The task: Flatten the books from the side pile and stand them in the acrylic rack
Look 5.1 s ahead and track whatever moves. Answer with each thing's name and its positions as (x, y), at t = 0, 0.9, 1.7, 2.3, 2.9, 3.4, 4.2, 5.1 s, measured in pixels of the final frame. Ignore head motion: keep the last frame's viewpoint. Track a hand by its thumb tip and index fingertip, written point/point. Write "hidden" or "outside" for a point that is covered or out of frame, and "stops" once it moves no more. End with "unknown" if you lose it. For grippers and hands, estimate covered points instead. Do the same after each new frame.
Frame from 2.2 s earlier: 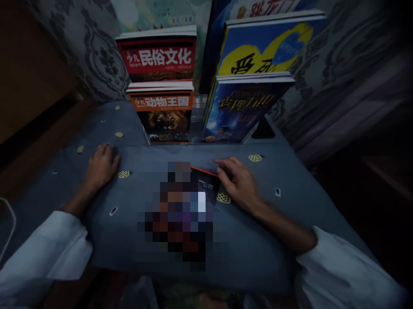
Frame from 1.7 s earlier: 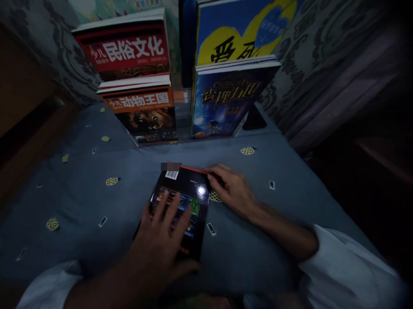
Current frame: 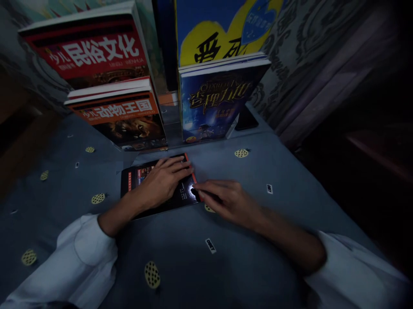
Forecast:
left hand: (180, 175)/(193, 170) (178, 202)/(203, 197) (119, 177)/(135, 168) (111, 183)/(127, 174) (125, 189)/(128, 172) (143, 189)/(144, 170) (114, 219)/(128, 200) (165, 216)/(173, 194)
right hand: (199, 192)/(186, 188) (203, 189)/(193, 188) (193, 186)/(185, 189) (123, 209)/(120, 201) (126, 233)/(118, 226) (171, 176)/(170, 161) stops

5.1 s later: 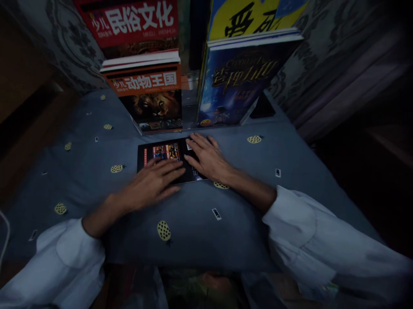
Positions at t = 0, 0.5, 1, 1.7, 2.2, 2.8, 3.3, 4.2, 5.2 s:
red and black book with Great Wall cover (名胜典故): (171, 162) (172, 163) (172, 166) (208, 136) (196, 172) (198, 173) (198, 174) (198, 172) (198, 170)
left hand: (179, 187)/(186, 170) (169, 167)/(165, 142) (169, 169)/(163, 140) (171, 131)/(166, 132) (166, 167)/(174, 169) (170, 156)/(178, 151) (172, 155)/(177, 152) (202, 152)/(210, 146) (221, 211)/(235, 200)
right hand: (186, 155)/(185, 141) (189, 189)/(180, 176) (201, 195)/(186, 188) (246, 160)/(237, 151) (233, 199)/(212, 191) (175, 160)/(171, 153) (196, 156)/(195, 144) (219, 134)/(209, 125) (212, 145)/(204, 138)

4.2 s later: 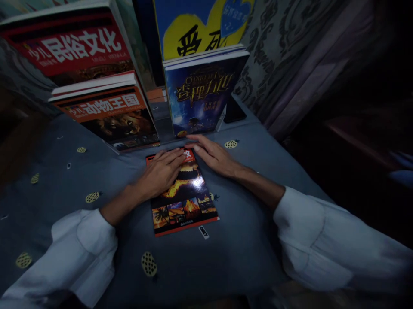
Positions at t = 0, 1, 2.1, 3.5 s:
left hand: (180, 167)/(188, 158) (205, 229)/(218, 213) (168, 242)/(179, 230) (145, 172)/(155, 163)
right hand: (192, 147)/(183, 138) (188, 158)/(181, 151) (188, 241)/(169, 213) (192, 174)/(184, 156)

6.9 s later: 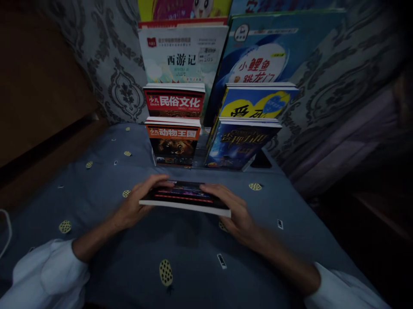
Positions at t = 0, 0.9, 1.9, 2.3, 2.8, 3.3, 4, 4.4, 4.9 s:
red and black book with Great Wall cover (名胜典故): (185, 195) (177, 130) (179, 137) (179, 139) (176, 138) (176, 138) (175, 136) (176, 139) (176, 144)
left hand: (164, 201)/(170, 179) (163, 122)/(152, 113) (161, 132)/(159, 117) (161, 134)/(158, 120) (160, 135)/(158, 120) (160, 136)/(159, 120) (157, 134)/(157, 120) (160, 136)/(157, 126) (165, 140)/(148, 109)
right hand: (214, 205)/(199, 189) (200, 135)/(192, 125) (201, 139)/(192, 129) (199, 142)/(191, 127) (198, 139)/(191, 134) (196, 138)/(189, 135) (197, 137)/(191, 138) (196, 138)/(191, 139) (192, 143)/(189, 144)

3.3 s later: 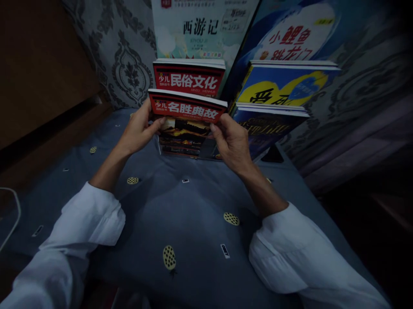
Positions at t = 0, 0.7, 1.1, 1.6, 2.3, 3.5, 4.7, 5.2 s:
left hand: (170, 119)/(168, 102) (166, 118)/(165, 102) (169, 120)/(165, 109) (174, 125)/(157, 89) (162, 125)/(167, 99) (165, 125)/(157, 103) (166, 125)/(162, 102) (166, 122)/(163, 102)
right hand: (210, 124)/(201, 121) (211, 122)/(203, 124) (209, 124)/(203, 126) (204, 130)/(200, 132) (212, 126)/(215, 98) (208, 126)/(201, 109) (210, 127)/(205, 106) (207, 129)/(205, 107)

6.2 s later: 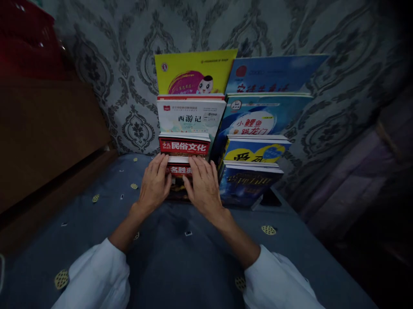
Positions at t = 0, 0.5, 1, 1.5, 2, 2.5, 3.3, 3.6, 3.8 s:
left hand: (168, 173)/(170, 155) (174, 157)/(169, 134) (170, 146)/(172, 131) (167, 151)/(166, 131) (168, 171)/(160, 156) (167, 171)/(163, 159) (167, 170)/(165, 159) (166, 175)/(163, 164) (166, 180)/(165, 174)
right hand: (185, 176)/(186, 157) (189, 162)/(190, 141) (190, 151)/(193, 134) (203, 157)/(198, 134) (196, 187)/(204, 166) (196, 186)/(203, 165) (199, 182)/(203, 160) (202, 182)/(203, 163) (200, 184)/(202, 165)

